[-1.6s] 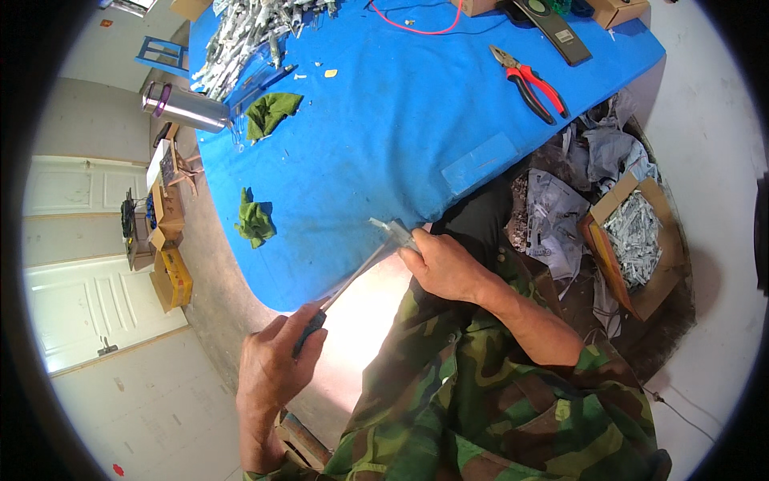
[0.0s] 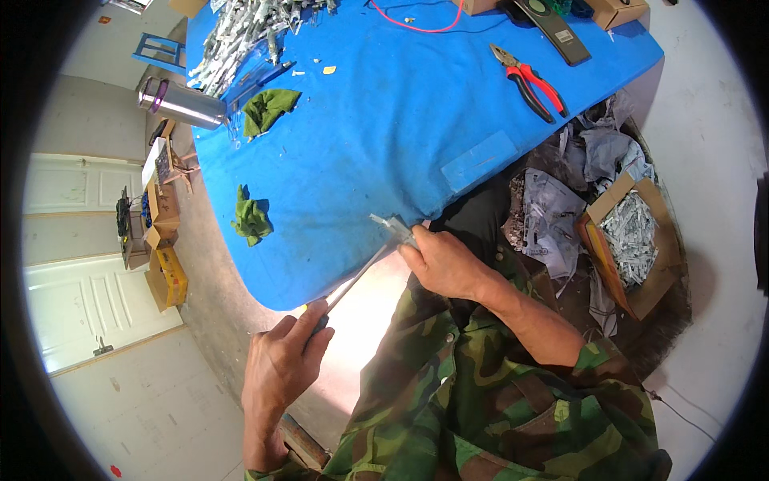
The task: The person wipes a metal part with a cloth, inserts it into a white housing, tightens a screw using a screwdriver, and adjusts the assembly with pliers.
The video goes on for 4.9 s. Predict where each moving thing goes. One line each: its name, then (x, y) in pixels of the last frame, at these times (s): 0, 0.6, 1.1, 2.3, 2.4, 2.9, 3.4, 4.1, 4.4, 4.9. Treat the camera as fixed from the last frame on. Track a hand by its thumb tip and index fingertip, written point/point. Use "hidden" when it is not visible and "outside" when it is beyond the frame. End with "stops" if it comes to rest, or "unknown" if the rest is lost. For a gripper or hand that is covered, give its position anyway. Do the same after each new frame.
screwdriver with teal handle: (336, 299) (337, 298) (336, 297) (339, 297) (338, 300) (340, 300) (343, 302) (342, 294) (357, 296) (351, 302)
left hand: (327, 333)/(322, 306) (325, 329)/(322, 308) (329, 329)/(323, 304) (329, 318)/(327, 308) (328, 320)/(326, 308) (328, 335)/(323, 307) (330, 338)/(325, 312) (329, 311)/(332, 308) (339, 315)/(353, 311) (345, 331)/(339, 308)

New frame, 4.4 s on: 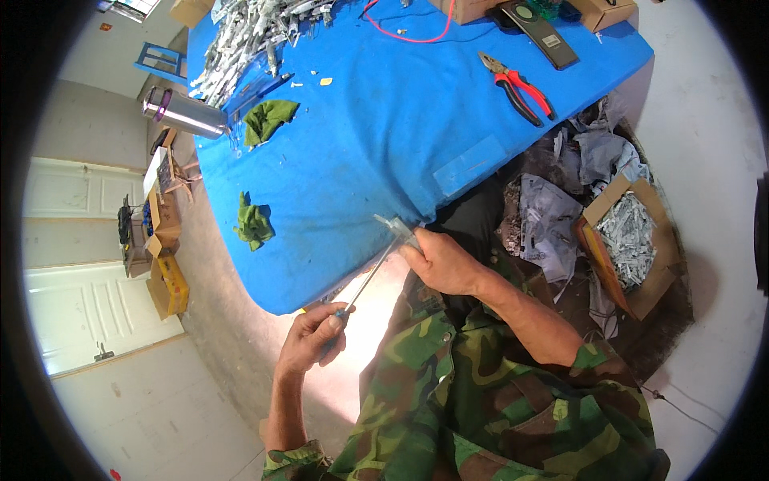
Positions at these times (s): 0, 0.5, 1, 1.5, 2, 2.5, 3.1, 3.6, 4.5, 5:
screwdriver with teal handle: (354, 298) (349, 304) (355, 298) (377, 283) (367, 291) (345, 295) (368, 297) (379, 300) (386, 302) (376, 300)
white pen-shaped assembly with metal tip: (405, 233) (402, 239) (406, 236) (410, 226) (403, 231) (385, 255) (430, 230) (435, 216) (430, 228) (426, 228)
left hand: (337, 317)/(351, 313) (344, 332)/(337, 310) (349, 320)/(347, 309) (366, 307)/(375, 299) (362, 315)/(367, 308) (347, 321)/(351, 317) (368, 331)/(359, 315) (376, 334)/(366, 318) (385, 336)/(374, 317) (365, 334)/(369, 324)
right hand: (401, 249)/(415, 252) (401, 255)/(415, 251) (401, 253)/(413, 261) (409, 242)/(429, 256) (407, 237)/(407, 258) (398, 264)/(385, 266) (425, 239)/(422, 222) (442, 222)/(434, 207) (430, 233)/(426, 222) (428, 240)/(423, 222)

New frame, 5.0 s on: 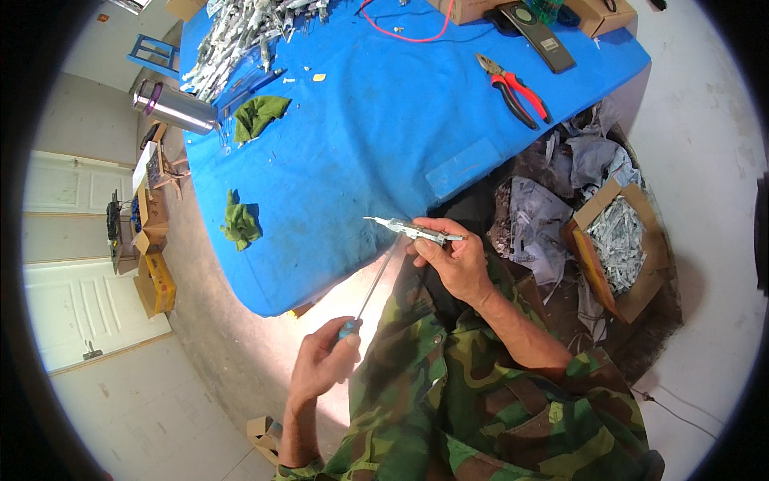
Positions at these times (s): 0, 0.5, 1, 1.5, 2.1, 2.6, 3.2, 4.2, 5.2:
screwdriver with teal handle: (365, 303) (372, 300) (375, 295) (369, 293) (327, 241) (329, 247) (394, 296) (387, 335) (343, 313)
white pen-shaped assembly with metal tip: (417, 231) (422, 224) (424, 217) (420, 219) (422, 221) (429, 216) (453, 208) (443, 225) (428, 226)
left hand: (354, 338)/(358, 327) (369, 341)/(356, 313) (368, 335)/(357, 310) (364, 332)/(357, 309) (295, 261)/(300, 238) (300, 270)/(301, 246) (390, 336)/(379, 307) (394, 365)/(373, 343) (339, 336)/(332, 320)
right hand: (419, 242)/(415, 224) (427, 229)/(421, 219) (430, 223)/(424, 216) (422, 233)/(420, 216) (423, 236)/(421, 217) (429, 228)/(425, 215) (456, 206)/(454, 203) (440, 220)/(436, 218) (427, 224)/(423, 224)

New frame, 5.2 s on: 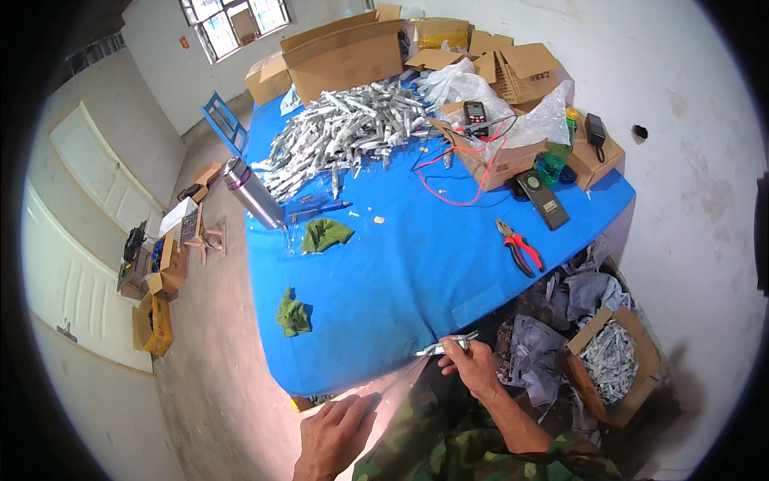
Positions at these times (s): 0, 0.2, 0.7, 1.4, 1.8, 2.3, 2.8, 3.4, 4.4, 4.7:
screwdriver with teal handle: (379, 396) (382, 390) (381, 387) (378, 401) (375, 401) (375, 401) (382, 400) (390, 406) (401, 402) (401, 404)
white pen-shaped assembly with metal tip: (445, 346) (441, 347) (436, 347) (433, 366) (428, 356) (430, 356) (434, 354) (434, 352) (456, 349) (453, 355)
left hand: (371, 413)/(369, 399) (365, 411)/(372, 399) (366, 403)/(367, 391) (368, 415)/(362, 407) (366, 418)/(362, 407) (369, 416)/(365, 403) (374, 420)/(369, 404) (382, 428)/(378, 413) (391, 427)/(383, 410) (391, 427)/(385, 409)
right hand: (445, 344)/(441, 344) (447, 348)/(439, 343) (438, 357)/(433, 344) (434, 362)/(422, 369) (425, 365)/(422, 373) (423, 371)/(427, 366) (428, 365)/(428, 357) (433, 365)/(438, 353) (443, 364)/(442, 359) (441, 372)/(437, 369)

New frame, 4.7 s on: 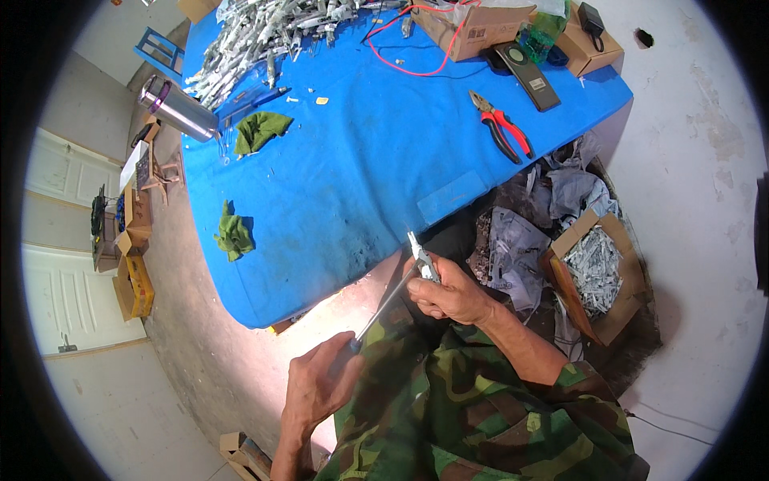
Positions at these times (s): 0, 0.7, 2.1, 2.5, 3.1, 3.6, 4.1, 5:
screwdriver with teal handle: (364, 332) (365, 330) (362, 329) (361, 326) (290, 225) stops
white pen-shaped assembly with metal tip: (424, 262) (423, 255) (410, 267) (416, 262) (420, 269) (420, 270) (394, 294) (398, 295)
left hand: (359, 360)/(348, 337) (358, 361)/(349, 338) (352, 360)/(344, 339) (348, 357)/(343, 335) (289, 258)/(272, 242) (378, 295)/(369, 281) (382, 278)/(384, 286) (381, 285)/(378, 296)
right hand: (411, 285)/(406, 280) (415, 268)/(420, 260) (423, 279)/(429, 269) (421, 276)/(429, 264) (416, 275)/(400, 277) (423, 262)/(389, 261) (392, 308)/(375, 282) (400, 288)/(390, 294)

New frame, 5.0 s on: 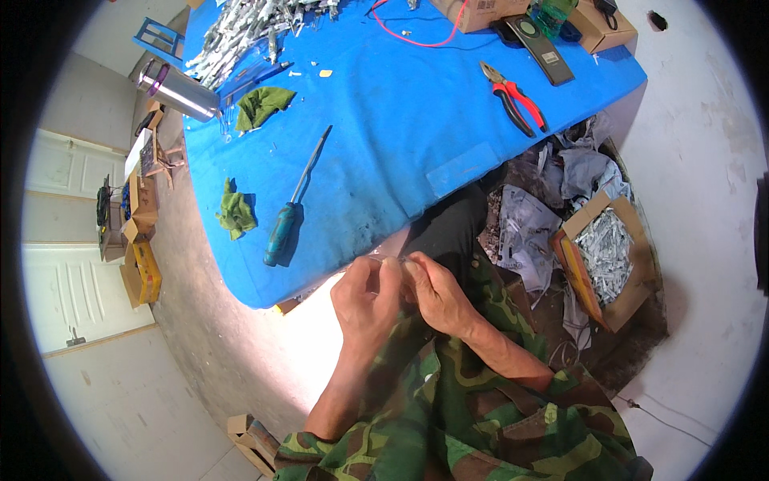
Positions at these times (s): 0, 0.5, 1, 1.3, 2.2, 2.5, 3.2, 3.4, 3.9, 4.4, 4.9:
white pen-shaped assembly with metal tip: (406, 272) (406, 283) (426, 278) (405, 267) (401, 267) (401, 269) (387, 265) stops
left hand: (388, 261)/(385, 273) (393, 273)/(390, 287) (414, 281)/(412, 275) (379, 261)/(382, 261) (391, 267)/(394, 260) (394, 269)/(398, 263) (392, 257)/(394, 255) (399, 260)/(397, 255) stops
right hand: (408, 264)/(398, 271) (408, 257)/(399, 284) (429, 241)/(410, 260) (423, 257)/(406, 264) (420, 273)/(415, 252) (423, 270)/(418, 251) (420, 270)/(431, 250) (422, 279)/(432, 256) (424, 277)/(428, 264) (428, 279)/(434, 262) (438, 273)/(439, 260)

